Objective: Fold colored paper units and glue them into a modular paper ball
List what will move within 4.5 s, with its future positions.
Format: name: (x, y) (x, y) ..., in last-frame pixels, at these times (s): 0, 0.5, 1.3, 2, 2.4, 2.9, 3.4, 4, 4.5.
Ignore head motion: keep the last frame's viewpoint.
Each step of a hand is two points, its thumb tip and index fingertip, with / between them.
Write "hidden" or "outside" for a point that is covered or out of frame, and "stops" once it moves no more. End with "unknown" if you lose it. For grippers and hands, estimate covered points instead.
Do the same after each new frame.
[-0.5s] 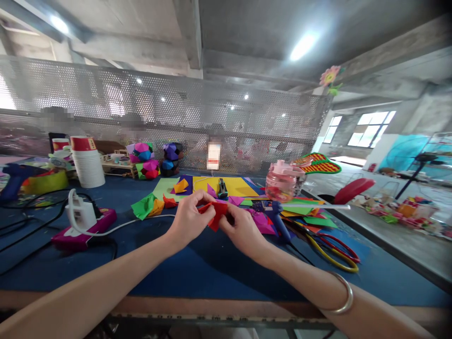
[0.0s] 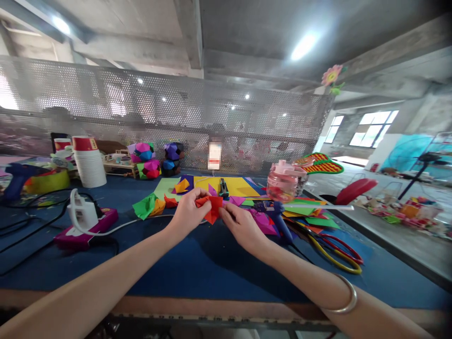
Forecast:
red folded paper unit: (213, 208) (185, 187) (172, 201) stops
orange folded paper unit: (182, 186) (182, 186) (182, 186) (188, 183) (218, 186) (242, 204) (255, 190) (239, 211) (220, 227)
orange folded paper unit: hidden hidden hidden hidden hidden (188, 215) (197, 229) (209, 214) (214, 225)
left hand: (208, 204)/(212, 200) (181, 186)/(185, 182) (172, 197)/(171, 198) (183, 191)/(188, 183) (206, 185)/(212, 186) (226, 215)/(234, 215) (224, 200)/(223, 200) (213, 209)/(209, 213) (209, 224)/(219, 226)
right hand: (221, 209)/(221, 220) (223, 209)/(220, 216) (221, 213)/(219, 218) (230, 209)/(225, 210) (241, 190)/(234, 197) (228, 203)/(228, 207) (250, 186)/(245, 183) (230, 200)/(229, 202) (220, 216)/(219, 217)

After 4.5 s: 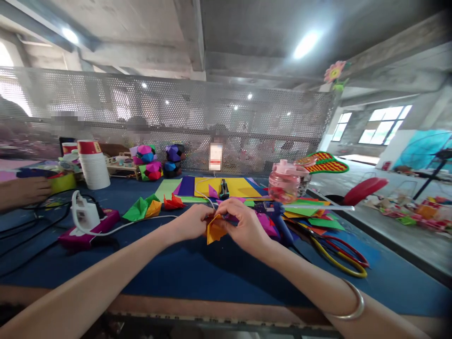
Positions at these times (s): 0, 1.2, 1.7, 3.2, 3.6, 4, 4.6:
orange folded paper unit: (215, 228) (215, 205) (213, 210) (215, 214) stops
left hand: (207, 225)/(217, 227) (216, 201)/(213, 202) (212, 204)/(215, 207) (214, 214)/(218, 207) (212, 218)/(219, 210) (220, 211)/(220, 213) (222, 209)/(215, 212)
right hand: (217, 217)/(216, 217) (223, 204)/(226, 207) (218, 209)/(220, 210) (220, 215)/(220, 216) (222, 216)/(225, 220) (223, 215)/(228, 220) (220, 211)/(222, 212)

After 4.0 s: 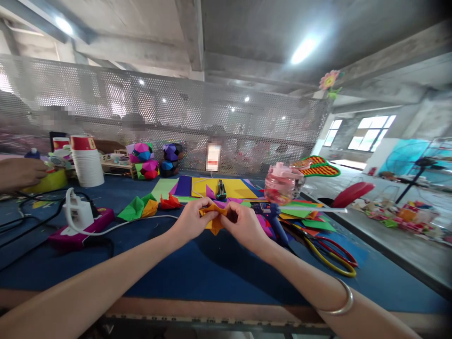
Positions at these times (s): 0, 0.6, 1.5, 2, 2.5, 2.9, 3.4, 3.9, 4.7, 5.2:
right hand: (221, 215)/(226, 220) (218, 211)/(221, 213) (219, 211)/(217, 214) (220, 219)/(214, 219) (221, 218)/(216, 220) (220, 213)/(215, 214) (222, 218)/(225, 224) (223, 215)/(223, 221) (221, 212)/(220, 216) (222, 211)/(221, 212)

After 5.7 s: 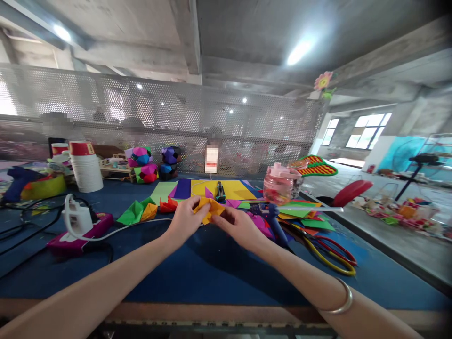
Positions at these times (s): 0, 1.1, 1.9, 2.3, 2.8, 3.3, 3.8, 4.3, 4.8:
orange folded paper unit: (210, 210) (214, 222) (214, 224) (213, 225) (214, 225) (216, 234) (211, 214) (215, 220) (216, 221)
left hand: (210, 205)/(209, 211) (213, 211)/(216, 211) (213, 213)/(215, 213) (215, 216)/(216, 214) (213, 213)/(218, 213) (211, 221)/(214, 223) (207, 206)/(209, 203) (215, 212)/(215, 212) (216, 212)/(218, 209)
right hand: (213, 217)/(217, 221) (221, 215)/(218, 214) (224, 222)/(213, 222) (225, 222)/(212, 221) (219, 215)/(219, 220) (222, 220)/(220, 226) (216, 214)/(218, 215) (222, 215)/(219, 210) (224, 214)/(221, 213)

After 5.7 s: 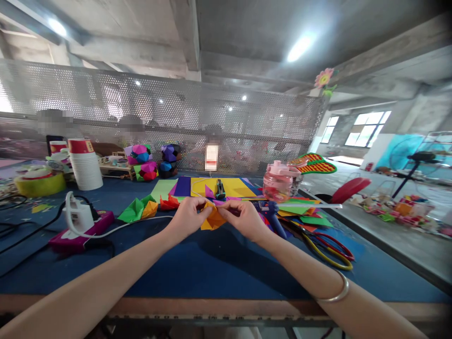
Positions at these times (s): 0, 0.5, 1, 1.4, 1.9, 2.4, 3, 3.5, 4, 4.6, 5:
orange folded paper unit: (213, 218) (215, 223) (219, 221) (209, 207) (218, 217) (216, 220) (217, 219) (213, 211) (211, 211) stops
blue hot glue gun: (270, 210) (270, 210) (270, 210) (270, 210) (270, 210) (270, 210) (270, 210) (270, 210) (266, 208) (246, 205) (240, 215)
left hand: (212, 207)/(214, 212) (214, 212)/(217, 215) (216, 219)/(220, 225) (207, 199)/(209, 203) (218, 213)/(221, 205) (222, 218)/(223, 219) (221, 218)/(221, 219) (217, 210)/(218, 212) (213, 207)/(215, 211) (208, 205)/(208, 206) (208, 208)/(207, 209)
right hand: (217, 211)/(216, 215) (220, 213)/(220, 218) (221, 216)/(222, 220) (213, 207)/(214, 214) (224, 209)/(222, 210) (220, 212)/(218, 210) (223, 205)/(222, 209) (270, 226)/(272, 230) (260, 215)/(267, 223) (240, 213)/(239, 214) (238, 224)/(240, 221)

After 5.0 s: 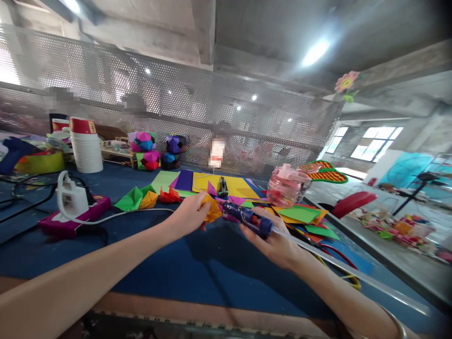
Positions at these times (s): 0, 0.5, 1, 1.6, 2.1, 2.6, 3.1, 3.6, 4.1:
blue hot glue gun: (247, 218) (246, 219) (246, 219) (246, 220) (246, 218) (246, 220) (246, 219) (256, 213) (273, 215)
right hand: (244, 227)/(245, 224) (244, 226)/(244, 225) (243, 226)/(244, 225) (243, 227)/(245, 224) (244, 226)/(245, 223) (243, 227)/(246, 226) (243, 227)/(246, 226) (251, 219)/(250, 215) (267, 220)/(275, 233)

